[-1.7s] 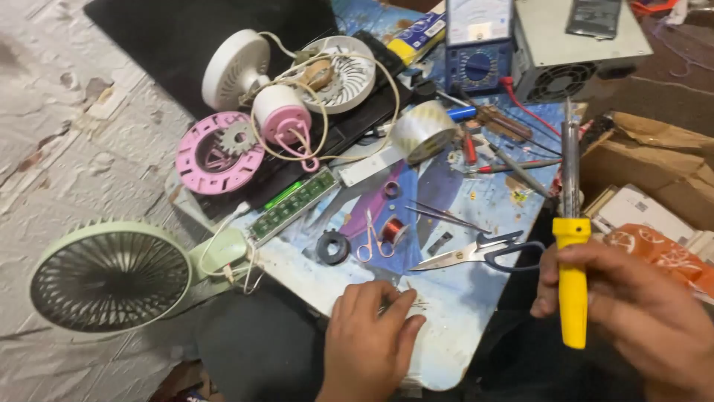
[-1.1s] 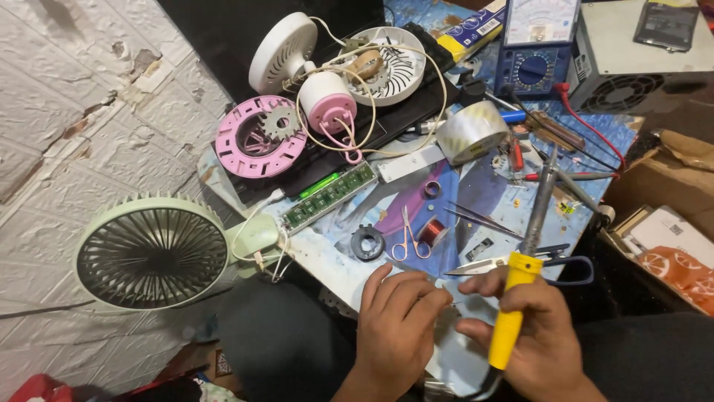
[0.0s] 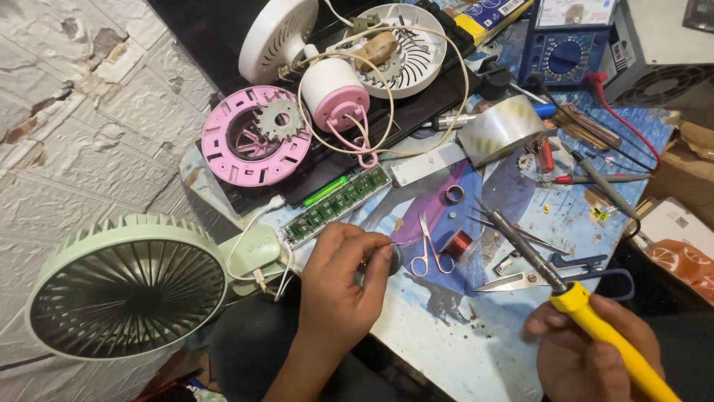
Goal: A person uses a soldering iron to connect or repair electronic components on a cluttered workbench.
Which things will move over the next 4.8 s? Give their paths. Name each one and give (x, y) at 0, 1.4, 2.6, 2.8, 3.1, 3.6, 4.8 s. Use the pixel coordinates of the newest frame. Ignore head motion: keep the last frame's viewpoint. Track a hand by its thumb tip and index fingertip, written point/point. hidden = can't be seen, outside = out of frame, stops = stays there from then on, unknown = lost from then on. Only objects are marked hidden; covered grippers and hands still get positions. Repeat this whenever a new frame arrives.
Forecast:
yellow-handled soldering iron: (570, 297) (538, 311) (512, 338) (509, 333) (503, 327) (497, 315) (497, 316)
short piece of solder wire: (399, 245) (381, 249) (392, 239) stops
left hand: (383, 251)/(387, 245) (369, 254)/(373, 247) (385, 246)/(382, 242) stops
right hand: (608, 343)/(594, 301) (549, 346)/(560, 313) (537, 376)/(534, 335) (535, 367)/(521, 333) (531, 358)/(519, 326) (519, 354)/(512, 329) (520, 357)/(513, 330)

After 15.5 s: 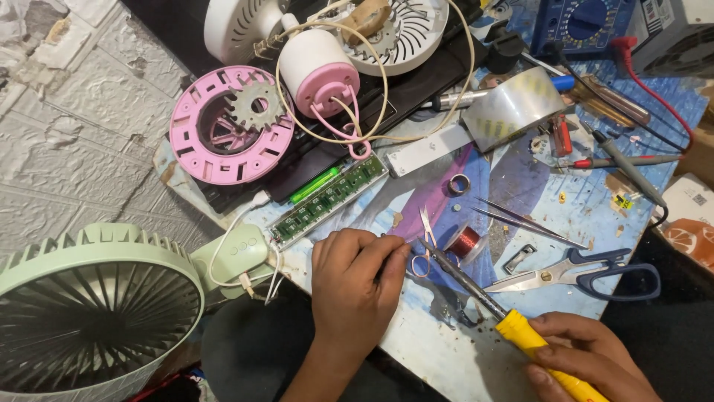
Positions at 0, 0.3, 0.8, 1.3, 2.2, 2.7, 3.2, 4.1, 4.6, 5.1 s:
short piece of solder wire: (409, 241) (409, 242) (409, 241) (410, 241) (397, 243) (408, 248) (415, 253) stops

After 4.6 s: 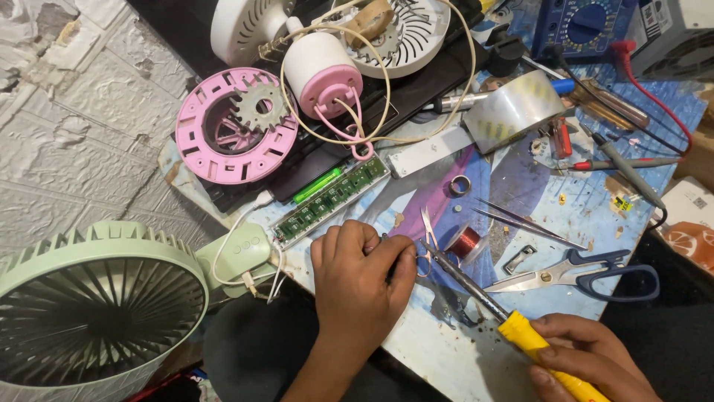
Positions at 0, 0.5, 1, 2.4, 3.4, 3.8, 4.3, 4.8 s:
right hand: (534, 369)/(529, 345) (534, 367)/(530, 348) (534, 369)/(529, 345) (535, 377)/(532, 351) (526, 381)/(520, 363) (522, 377)/(517, 365) (519, 382)/(514, 369) (522, 389)/(512, 373)

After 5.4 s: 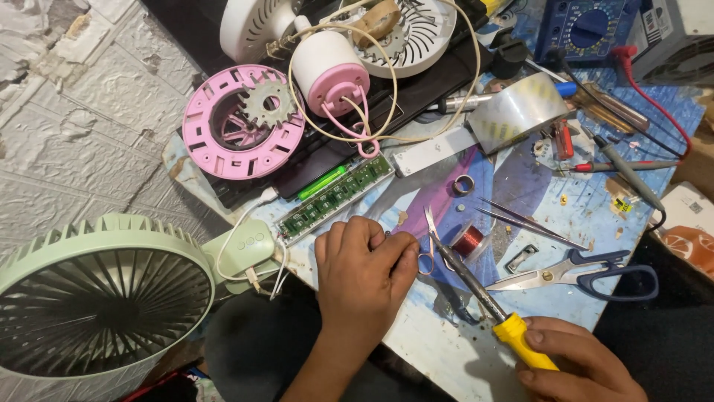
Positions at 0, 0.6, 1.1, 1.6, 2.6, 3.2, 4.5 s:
yellow-handled soldering iron: (510, 328) (504, 329) (580, 351) (554, 343) (523, 335) (519, 331) (528, 337)
short piece of solder wire: (422, 254) (422, 255) (422, 255) (423, 255) (393, 253) hidden hidden
left hand: (412, 249)/(407, 249) (412, 250)/(408, 249) (410, 251)/(409, 249) (411, 252)/(413, 250) (386, 268)/(387, 254) (375, 243)/(378, 235) (417, 239)/(427, 224)
right hand: (528, 393)/(517, 374) (525, 388)/(511, 374) (604, 381)/(580, 360) outside/(579, 351) (542, 370)/(545, 368) (538, 375)/(551, 353) (544, 368)/(553, 371)

